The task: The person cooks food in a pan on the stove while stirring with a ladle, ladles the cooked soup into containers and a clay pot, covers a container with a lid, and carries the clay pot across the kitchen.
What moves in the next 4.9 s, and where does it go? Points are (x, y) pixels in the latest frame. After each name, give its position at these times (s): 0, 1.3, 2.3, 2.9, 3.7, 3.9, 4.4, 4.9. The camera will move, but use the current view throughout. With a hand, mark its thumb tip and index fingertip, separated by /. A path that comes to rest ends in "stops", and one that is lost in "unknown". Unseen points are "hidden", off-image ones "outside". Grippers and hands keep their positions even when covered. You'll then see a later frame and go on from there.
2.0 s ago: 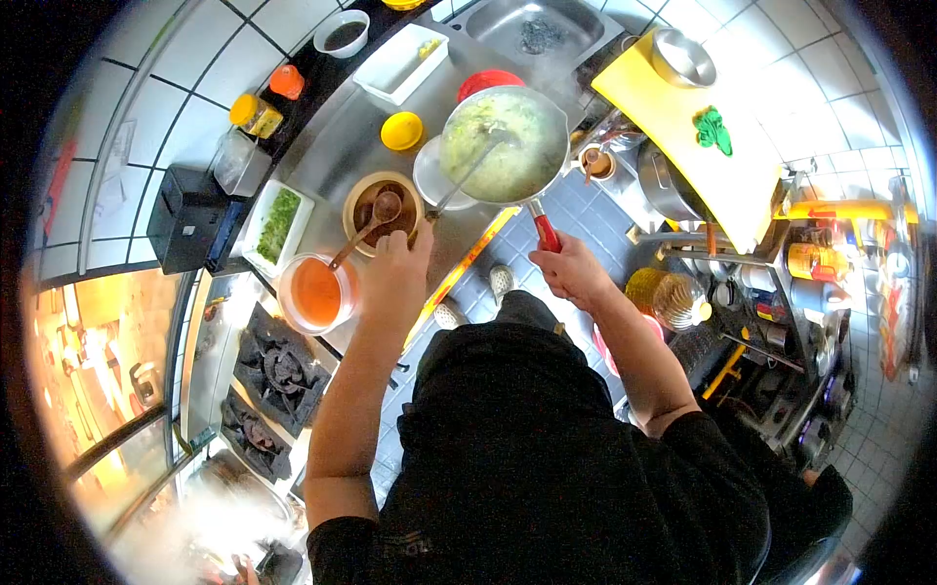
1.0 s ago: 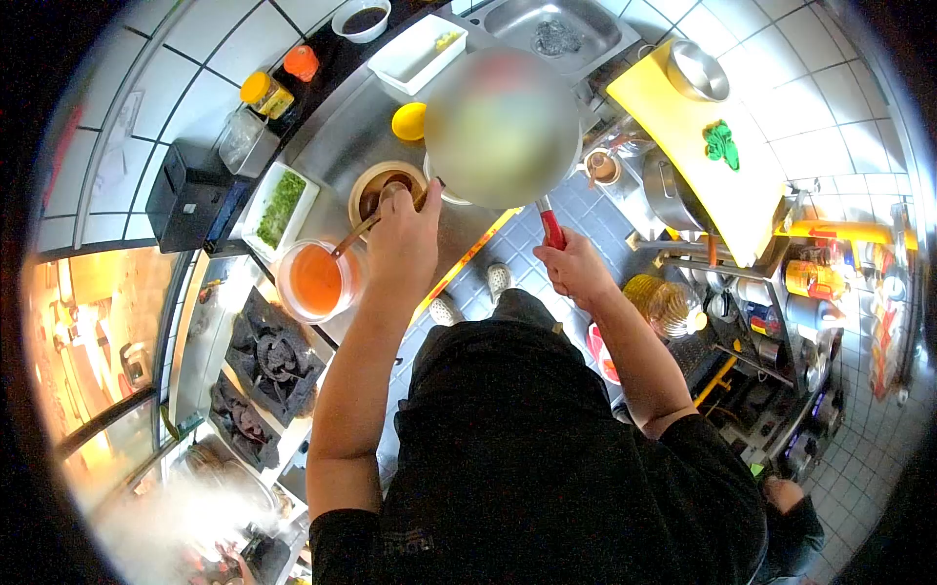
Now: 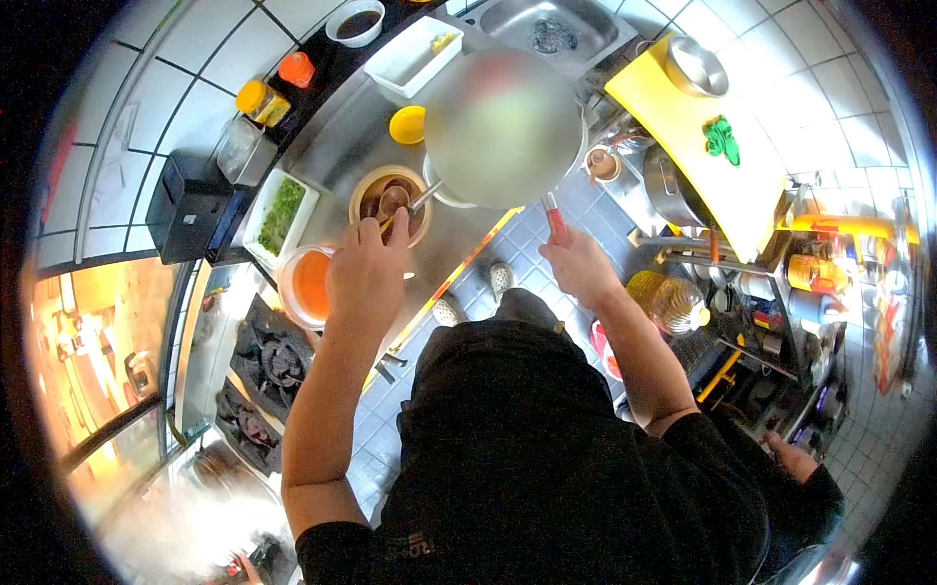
metal saucepan with red handle: (512, 137) (523, 133) (522, 128) (512, 130) (423, 153) (412, 157) stops
metal ladle with yellow handle: (435, 189) (466, 182) (430, 189) (436, 183) (355, 230) (342, 236) (345, 224) (360, 240)
left hand: (388, 255)/(396, 212) (414, 246)/(413, 216) (377, 284)/(370, 250) (406, 272)/(394, 244) (354, 324)/(334, 296) (346, 326)/(323, 297) (345, 310)/(330, 286) (352, 305)/(339, 272)
right hand: (541, 250)/(551, 249) (545, 246)/(553, 247) (546, 238)/(553, 239) (539, 240)/(548, 239) (486, 254)/(499, 252) (478, 256)/(493, 253) stops

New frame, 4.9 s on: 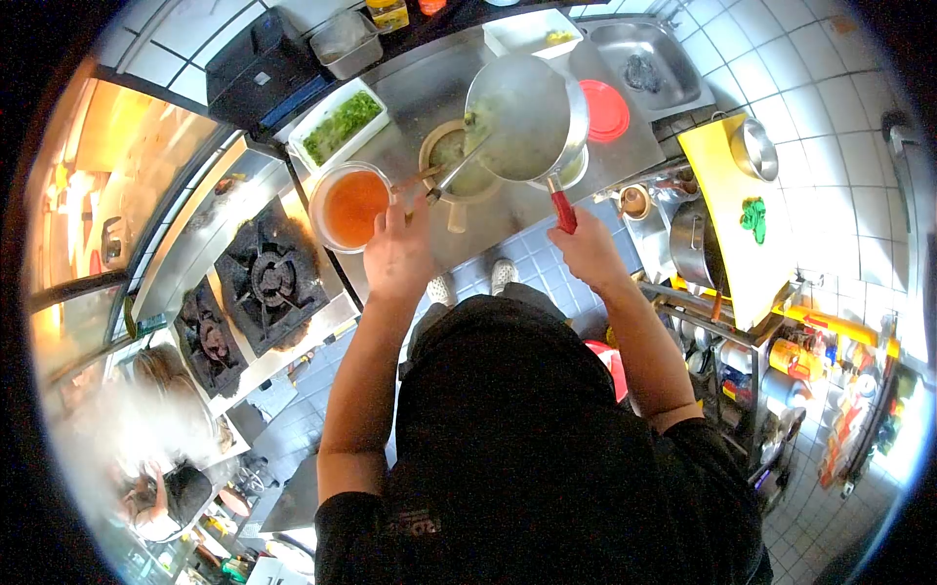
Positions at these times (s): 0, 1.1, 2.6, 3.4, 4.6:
metal saucepan with red handle: (526, 118) (525, 115) (574, 117) (594, 119) (606, 104)
metal ladle with yellow handle: (455, 170) (458, 184) (516, 159) (540, 190) (558, 168)
left hand: (416, 231)/(420, 192) (407, 259)/(413, 229) (474, 232)/(472, 203) (520, 243)/(517, 217) (547, 238)/(547, 213)
right hand: (554, 231)/(567, 231) (555, 228)/(570, 227) (596, 228)/(608, 230) (625, 229)/(639, 223) (658, 201)/(666, 193)

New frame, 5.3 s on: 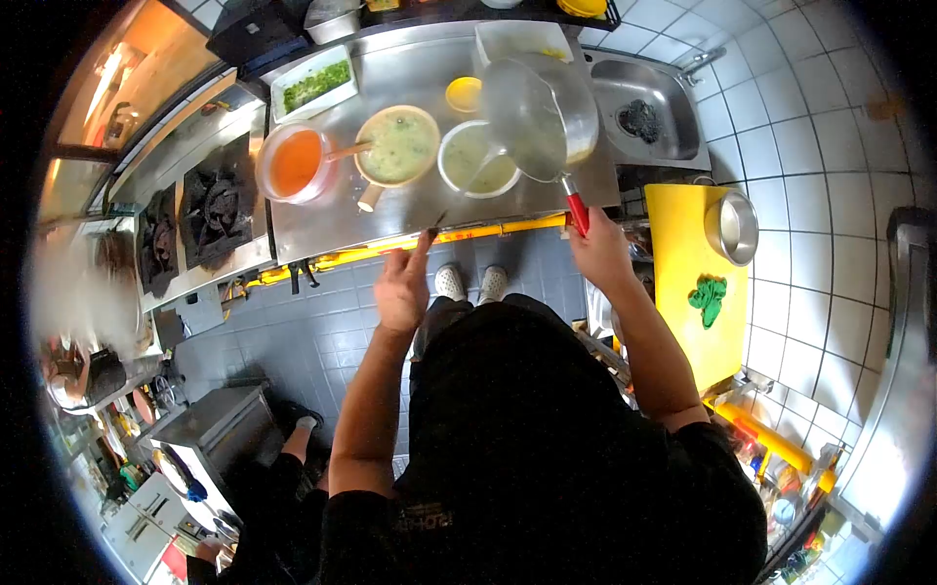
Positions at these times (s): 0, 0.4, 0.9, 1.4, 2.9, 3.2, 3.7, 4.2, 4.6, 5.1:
metal saucepan with red handle: (537, 116) (538, 121) (553, 114) (628, 93) (642, 101) stops
metal ladle with yellow handle: (467, 187) (469, 194) (481, 151) (614, 126) hidden (625, 113) stops
small yellow bowl: (464, 94) (464, 94) (464, 94) (464, 94) (636, 108) (639, 97) stops
red plastic lid: (573, 127) (573, 127) (573, 127) (573, 127) (573, 127) (573, 127) (565, 125) (576, 127) (483, 147) (482, 151)
left hand: (422, 262)/(426, 235) (413, 259)/(420, 231) (441, 231)/(439, 207) (627, 143)/(625, 138) (674, 103)/(668, 70) (602, 158)/(594, 135) (498, 182)/(491, 168) (577, 177)/(571, 154) (475, 172)/(468, 171) (478, 170)/(474, 172)
right hand: (572, 228)/(584, 223) (564, 228)/(577, 225) (568, 225)/(577, 228) (639, 171)/(641, 174) (695, 80)/(702, 75) (693, 86)/(697, 79) (590, 128)/(593, 113) (591, 115)/(590, 102) (556, 123)/(554, 119) (512, 132)/(507, 138)

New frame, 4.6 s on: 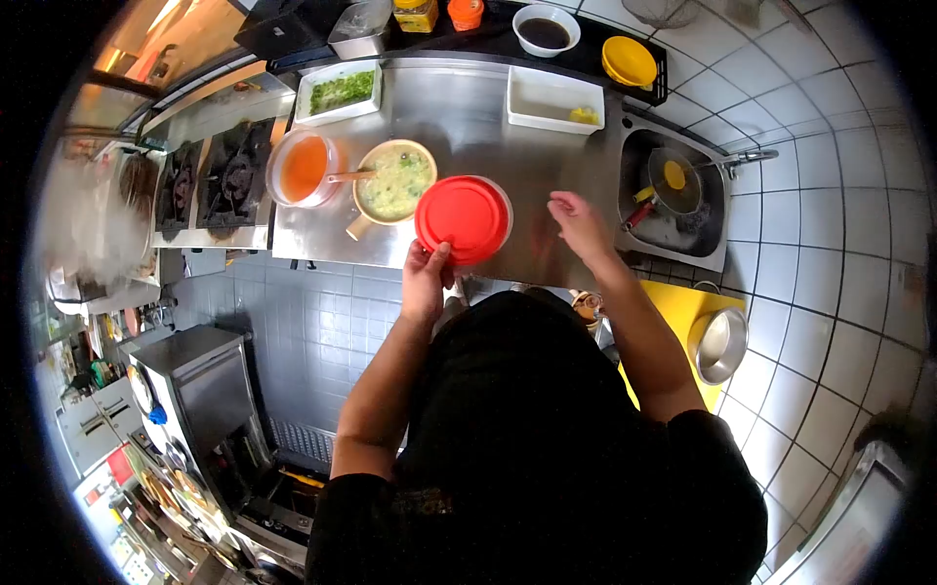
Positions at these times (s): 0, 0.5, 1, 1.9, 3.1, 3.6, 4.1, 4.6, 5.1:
red plastic lid: (461, 219) (467, 216) (469, 217) (499, 214) (489, 213) (486, 210) (487, 207) (479, 207) (461, 212)
round white takeaway container: (476, 221) (470, 223) (469, 223) (502, 218) (488, 217) (488, 213) (487, 211) (485, 209) (471, 212)
left hand: (447, 244)/(443, 239) (456, 237)/(453, 236) (449, 248)/(440, 248) (457, 227)/(464, 219) (469, 243)/(459, 229) (473, 240)/(463, 228) (484, 242)/(475, 234) (484, 242)/(470, 232) (470, 241)/(453, 234)
right hand: (552, 203)/(555, 196) (509, 199)/(505, 201) (505, 206)/(503, 204) (537, 221)/(534, 215) (516, 241)/(518, 240) (527, 229)/(529, 228) (526, 224)/(531, 221) (523, 229)/(527, 231) (714, 169)/(714, 169)

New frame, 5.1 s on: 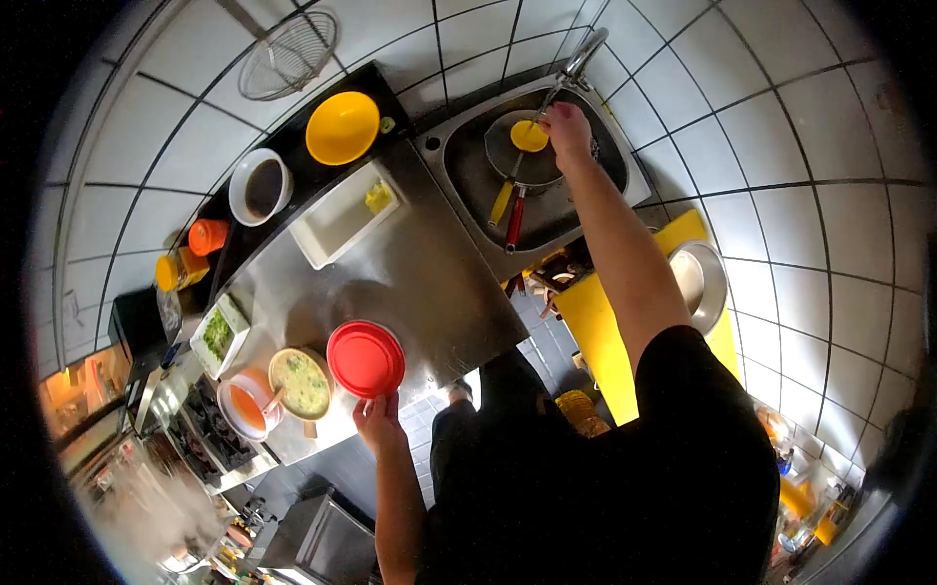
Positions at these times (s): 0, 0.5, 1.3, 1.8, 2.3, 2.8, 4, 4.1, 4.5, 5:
red plastic lid: (365, 358) (364, 361) (365, 358) (368, 366) (342, 502) (321, 569) (185, 530) (174, 521) (151, 487) (149, 489)
round white takeaway container: (367, 358) (370, 356) (368, 358) (372, 369) (346, 503) (323, 569) (186, 531) (176, 521) (155, 487) (152, 489)
left hand: (378, 395)/(366, 393) (379, 396)/(372, 391) (377, 395)/(371, 390) (388, 401)/(376, 393) (349, 525)/(348, 515) (331, 581)/(328, 577) (192, 536)/(192, 536) (180, 526)/(181, 526) (155, 491)/(157, 490) (154, 495)/(156, 493)
right hand: (550, 112)/(550, 109) (582, 83)/(588, 83) (456, 238)/(455, 237) (381, 335)/(375, 330) (347, 481)/(340, 479) (311, 556)/(310, 553) (250, 514)/(253, 512) (249, 523)/(253, 521) (236, 530)/(239, 527) (235, 531)/(239, 527)

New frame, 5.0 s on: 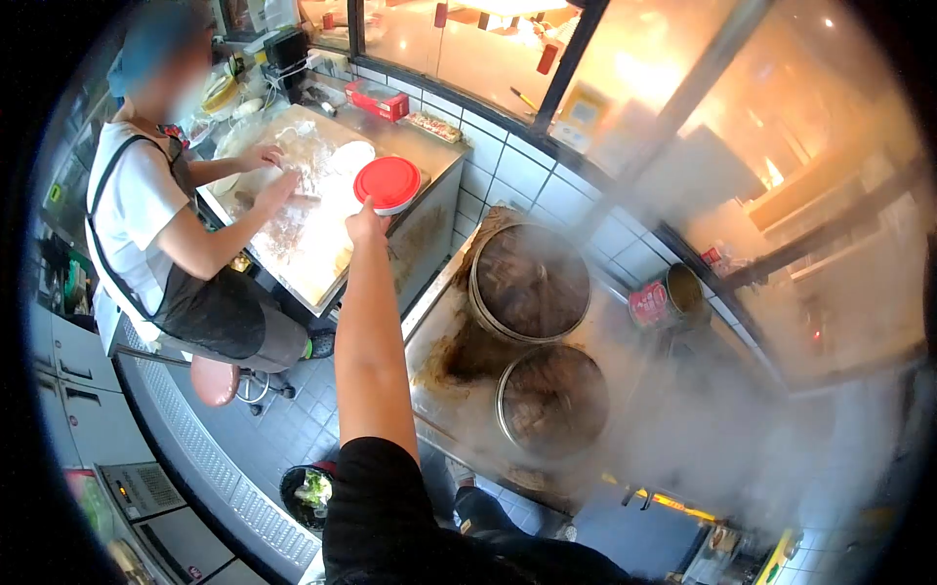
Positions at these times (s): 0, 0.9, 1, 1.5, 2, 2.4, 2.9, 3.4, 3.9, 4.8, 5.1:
red plastic lid: (387, 183) hidden hidden hidden hidden hidden hidden hidden hidden hidden (751, 583)
beige clay pot with handle: (780, 494) (780, 494) (780, 494) (780, 494) (780, 494) (780, 494) (780, 494) (771, 491) (772, 504) outside outside
wooden soup spoon: (780, 490) (780, 490) (780, 490) (780, 490) (780, 490) (780, 490) (780, 490) (766, 485) (766, 504) outside outside
white paper order slip: hidden hidden hidden hidden (855, 390) (844, 460) (786, 532) (789, 543) (788, 538) (750, 568) (735, 576)
left hand: (371, 199)/(371, 207) (734, 583)/(749, 563) (727, 580)/(735, 561) (775, 539)/(775, 527) (855, 386)/(854, 386) (841, 463)/(841, 463) (788, 522)/(788, 516) (762, 507)/(757, 506) (760, 525)/(756, 524) outside outside
right hand: (656, 544)/(659, 541) outside outside outside outside (767, 563)/(764, 563) (788, 534)/(787, 530) (791, 544)/(792, 540) (790, 540)/(791, 535) (756, 565)/(754, 563) (741, 573)/(739, 572)

